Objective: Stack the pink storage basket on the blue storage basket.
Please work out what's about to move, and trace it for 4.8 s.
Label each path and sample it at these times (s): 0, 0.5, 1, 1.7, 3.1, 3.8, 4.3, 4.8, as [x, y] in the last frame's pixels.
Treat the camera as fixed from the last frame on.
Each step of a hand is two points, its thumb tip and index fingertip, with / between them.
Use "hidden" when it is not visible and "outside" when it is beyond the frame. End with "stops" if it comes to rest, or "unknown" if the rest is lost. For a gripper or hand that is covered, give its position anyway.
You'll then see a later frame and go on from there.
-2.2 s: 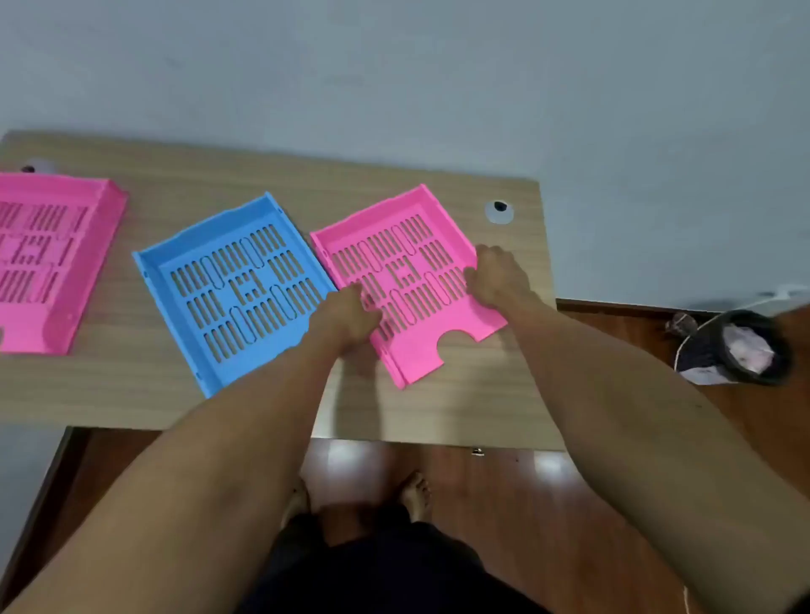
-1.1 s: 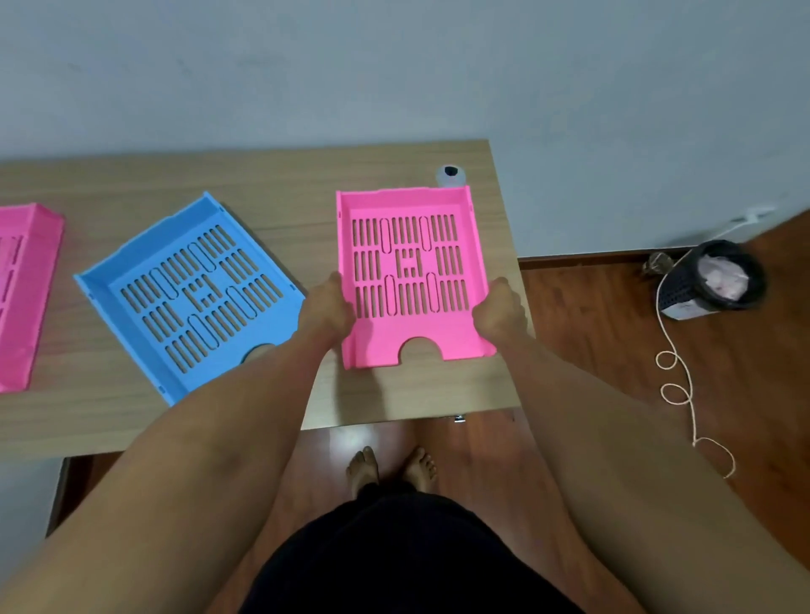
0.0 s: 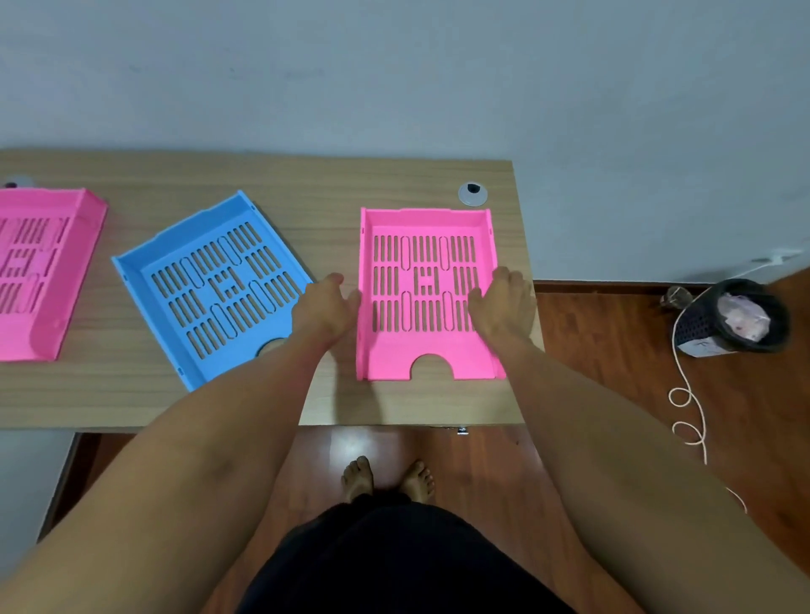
blue storage basket: [224, 285] [224, 285] [220, 286] [241, 233] [425, 269] [422, 263] stops
left hand: [356, 291]/[338, 277] [212, 303]/[189, 286] [169, 352]/[149, 329] [149, 287]/[152, 264] [361, 293]/[363, 280] [353, 284]/[365, 303] [362, 288]/[369, 305] [367, 293]/[377, 303]
right hand: [480, 289]/[497, 280] [328, 271]/[336, 246] [305, 292]/[299, 281] [324, 273]/[322, 254] [493, 317]/[494, 307] [499, 306]/[502, 300] [504, 308]/[503, 304] [510, 301]/[495, 312]

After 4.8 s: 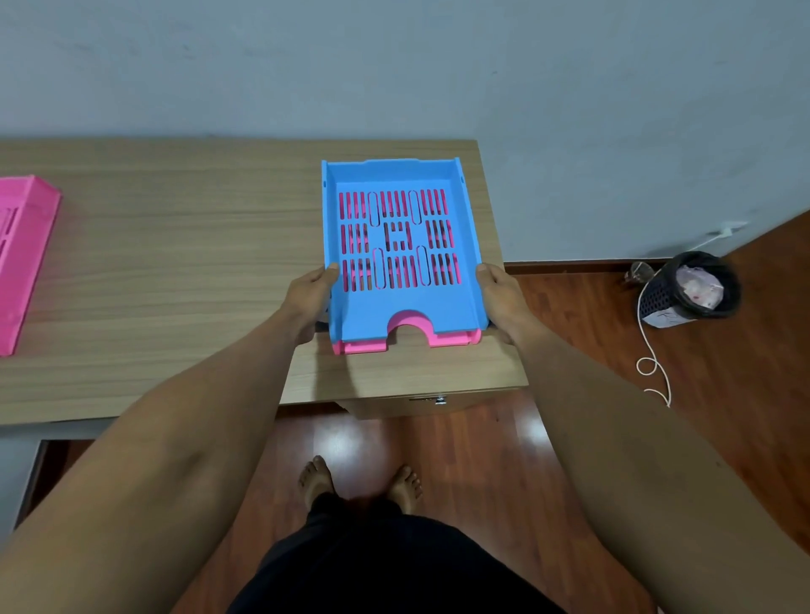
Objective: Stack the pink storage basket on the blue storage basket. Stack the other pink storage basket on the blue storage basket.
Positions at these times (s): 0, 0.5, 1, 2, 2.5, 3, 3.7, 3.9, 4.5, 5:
pink storage basket: [18, 254] [18, 254] [18, 254] [18, 254] [18, 254] [18, 254] [23, 258] [37, 245] [168, 174] [328, 164]
left hand: [339, 266]/[349, 276] [335, 261]/[350, 282] [334, 260]/[350, 283] [302, 236]/[306, 265] [100, 242]/[94, 242] outside outside outside outside [220, 227]/[214, 225]
right hand: [478, 267]/[465, 279] [473, 267]/[461, 276] [467, 268]/[456, 285] [476, 218]/[476, 217] [255, 216]/[252, 208] outside/[10, 244] [0, 316]/[9, 305] [18, 301]/[19, 290] [178, 244]/[178, 227] [411, 228]/[402, 217]

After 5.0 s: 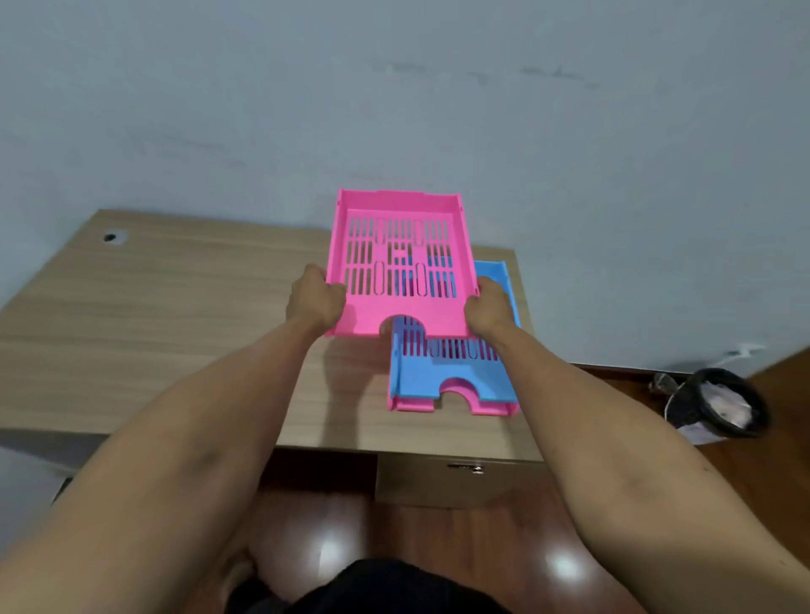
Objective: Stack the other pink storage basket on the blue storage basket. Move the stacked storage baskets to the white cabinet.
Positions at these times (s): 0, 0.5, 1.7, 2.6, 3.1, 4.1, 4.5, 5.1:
pink storage basket: [448, 348] [448, 348] [448, 348] [448, 348] [448, 339] [350, 317] [123, 425] hidden
blue storage basket: [451, 328] [451, 328] [451, 328] [451, 328] [451, 321] [348, 298] [99, 404] hidden
pink storage basket: [400, 254] [448, 291] [456, 300] [456, 299] [452, 302] [338, 271] [79, 360] hidden
left hand: [332, 287]/[325, 285] [392, 321]/[385, 319] [402, 326]/[404, 343] [400, 324]/[418, 340] [406, 310]/[421, 328] [275, 315]/[305, 321] outside unknown
right hand: [475, 303]/[466, 296] [535, 343]/[518, 326] [534, 339]/[522, 349] [537, 332]/[517, 356] [531, 316]/[504, 338] [436, 286]/[427, 306] [200, 373]/[213, 385] unknown

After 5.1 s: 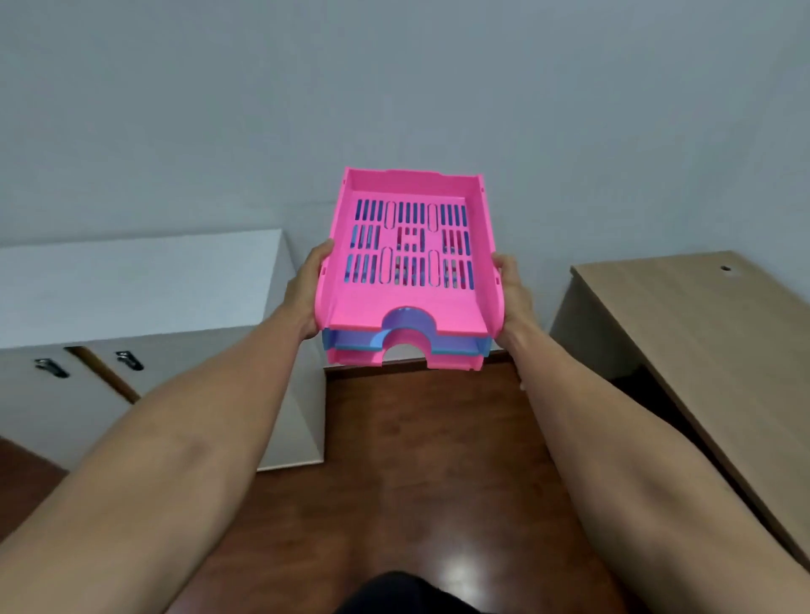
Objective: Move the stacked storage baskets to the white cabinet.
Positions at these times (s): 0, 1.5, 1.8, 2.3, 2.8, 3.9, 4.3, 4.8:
pink storage basket: [408, 284] outside outside outside outside outside stops
blue storage basket: [409, 263] outside outside outside outside outside stops
pink storage basket: [410, 239] outside outside outside outside outside outside outside
left hand: [342, 243]/[354, 257] outside outside outside outside outside outside outside
right hand: [482, 258]/[470, 278] outside outside outside outside outside outside outside

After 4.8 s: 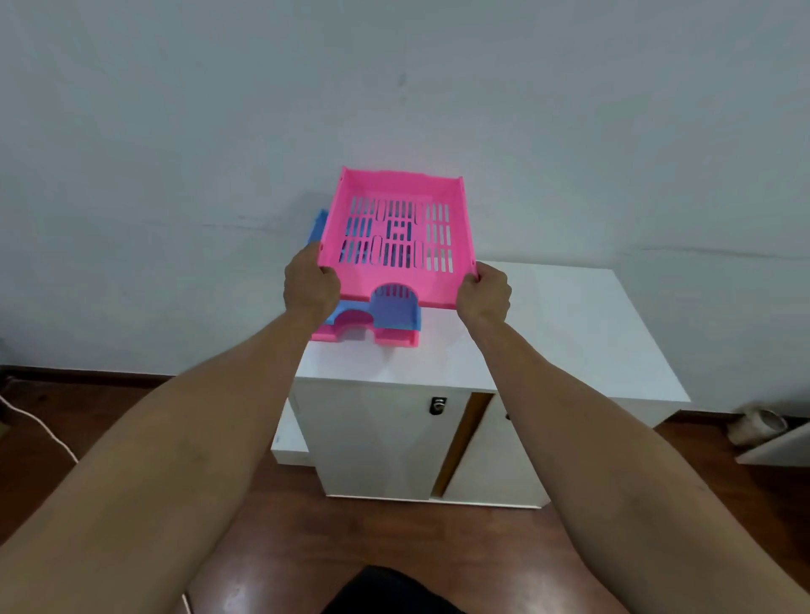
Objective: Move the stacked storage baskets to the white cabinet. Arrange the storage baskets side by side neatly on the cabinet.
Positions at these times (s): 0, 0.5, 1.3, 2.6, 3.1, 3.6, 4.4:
pink storage basket: [399, 232] [494, 272] [486, 327] [473, 288] stops
left hand: [317, 277]/[329, 260] [432, 335]/[434, 306] [431, 377]/[435, 358] [436, 318]/[417, 336] [403, 345]/[386, 347] [314, 300]/[283, 281] [295, 284]/[298, 281]
right hand: [480, 286]/[475, 291] [612, 341]/[605, 345] [583, 385]/[572, 391] [543, 335]/[548, 336] [523, 338]/[533, 321] [424, 304]/[447, 291] [430, 301]/[423, 294]

